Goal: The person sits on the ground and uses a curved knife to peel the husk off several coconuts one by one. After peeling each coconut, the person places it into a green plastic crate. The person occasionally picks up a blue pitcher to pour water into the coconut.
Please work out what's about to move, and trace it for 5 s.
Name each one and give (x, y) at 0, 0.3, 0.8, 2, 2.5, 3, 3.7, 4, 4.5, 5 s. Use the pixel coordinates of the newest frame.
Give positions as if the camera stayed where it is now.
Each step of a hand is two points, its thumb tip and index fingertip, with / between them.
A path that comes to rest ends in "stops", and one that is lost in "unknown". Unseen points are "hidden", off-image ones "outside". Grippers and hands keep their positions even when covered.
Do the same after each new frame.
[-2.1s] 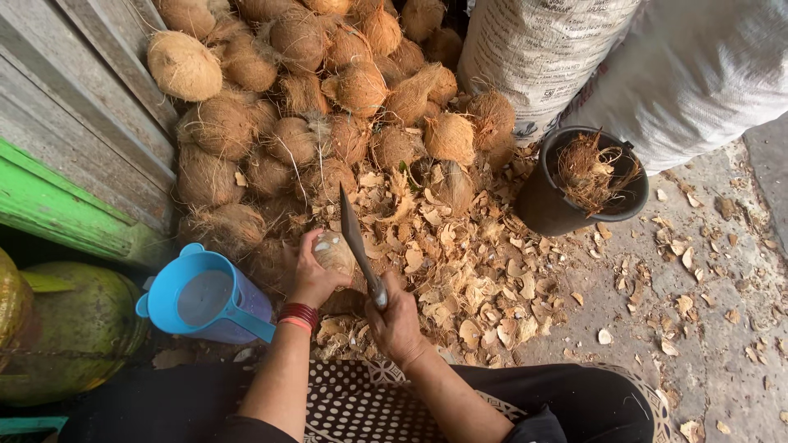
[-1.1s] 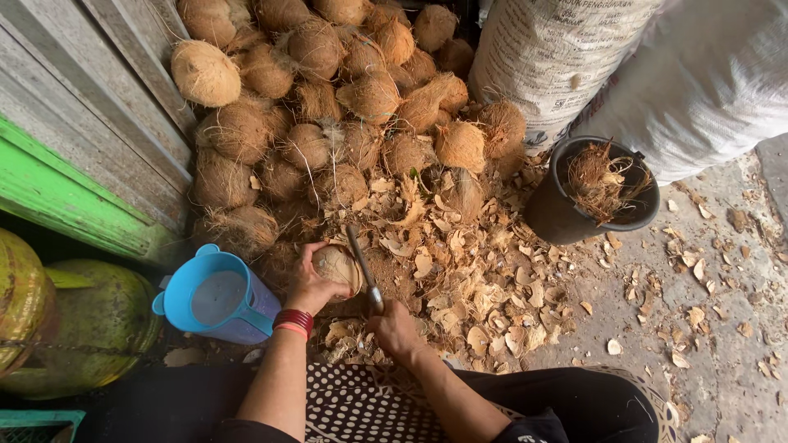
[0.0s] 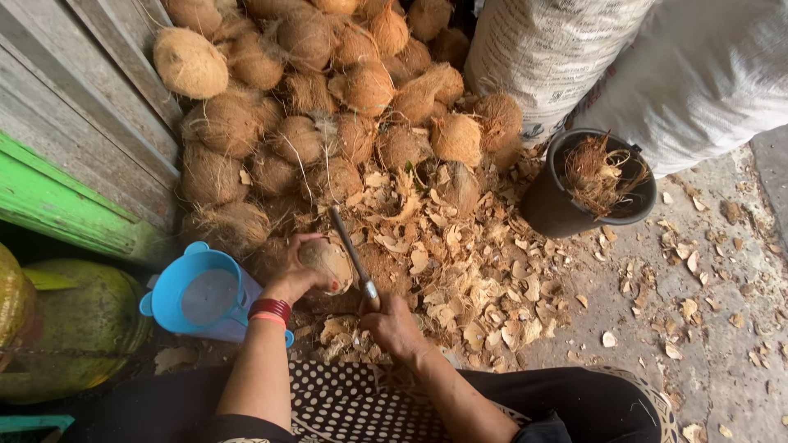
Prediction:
cleaver-style knife: (358, 265) (365, 276) (358, 255) (356, 264) (383, 267) (379, 253) (411, 256) (405, 270) (407, 269) (396, 267)
peeled coconut: (325, 263) (326, 263) (323, 263) (320, 263) (342, 250) (290, 234) outside outside stops
blue pitcher with strainer: (212, 297) (212, 297) (212, 297) (212, 297) (212, 297) (212, 297) (212, 297) (212, 297) (216, 294) (148, 440)
left hand: (335, 286)/(320, 237) (336, 285)/(324, 237) (350, 285)/(301, 246) (337, 293)/(308, 239) (354, 272)/(339, 226) (250, 235)/(292, 213) outside outside (212, 311)/(218, 303) outside
right hand: (370, 321)/(367, 323) (371, 323)/(366, 324) (366, 318)/(366, 317) (369, 313)/(363, 312) (375, 309)/(372, 312) (370, 307)/(372, 303) (399, 291)/(407, 291) (394, 306)/(395, 308) (399, 307)/(398, 308) (392, 312)/(391, 310)

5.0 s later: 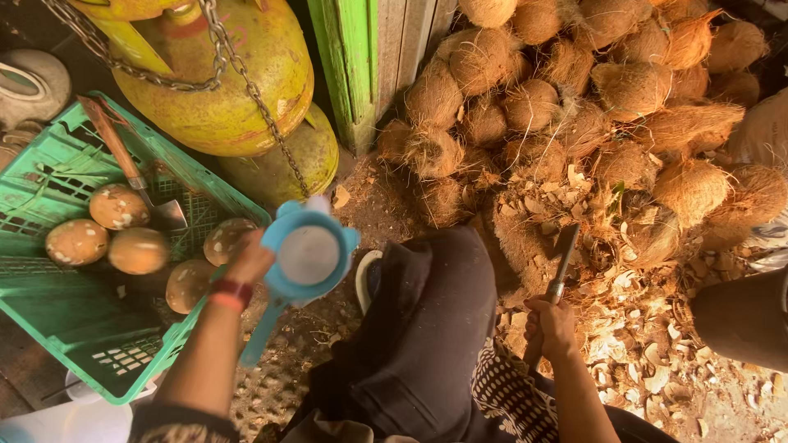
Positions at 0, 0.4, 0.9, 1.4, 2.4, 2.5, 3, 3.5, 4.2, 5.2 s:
cleaver-style knife: (561, 271) (588, 278) (768, 308) outside (704, 353) (707, 351) (711, 344) (701, 334) (577, 262) (540, 252)
blue pitcher with strainer: (307, 253) (261, 285) (418, 243) stops
brown hairy coconut: (479, 59) (479, 59) (479, 59) (479, 59) (503, 70) (520, 62) (515, 78) (500, 103) (521, 218) (504, 212)
left hand: (267, 251)/(270, 241) (245, 299)/(216, 284) (364, 166)/(355, 134) (465, 153)/(465, 118) (504, 48)/(465, 36) (506, 54)/(487, 29) (505, 103)/(475, 73) (492, 91)/(469, 100) (500, 203)/(489, 195) (507, 193)/(480, 181)
right hand: (529, 304)/(528, 302) (554, 299)/(552, 300) (653, 332)/(662, 319) (775, 404)/(783, 412) (707, 353)/(708, 357) (702, 351)/(703, 355) (697, 335)/(696, 339) (697, 358)/(690, 360) (544, 287)/(543, 287) (516, 285)/(512, 288)

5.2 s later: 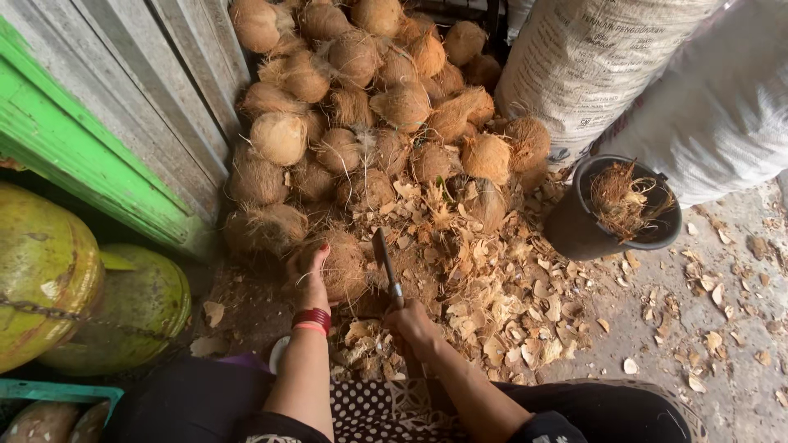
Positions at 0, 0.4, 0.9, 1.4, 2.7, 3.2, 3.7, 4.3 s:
cleaver-style knife: (390, 277) (390, 294) (401, 283) (435, 250) (425, 294) (410, 302) (392, 285) (456, 251)
brown hairy coconut: (334, 267) (337, 267) (345, 241) (369, 272) (369, 274) (359, 268) (367, 267) (358, 266)
left hand: (323, 251)/(302, 250) (324, 248)/(299, 254) (353, 250)/(309, 231) (389, 287)/(356, 230) (375, 294)/(359, 234) (371, 271)/(324, 234) (374, 297)/(348, 237) (376, 274)/(344, 229)
right hand: (389, 318)/(388, 323) (392, 339)/(392, 343) (407, 334)/(407, 335) (425, 302)/(428, 303) (413, 324)/(409, 330) (400, 340)/(402, 334) (406, 324)/(406, 320) (408, 289)/(407, 235)

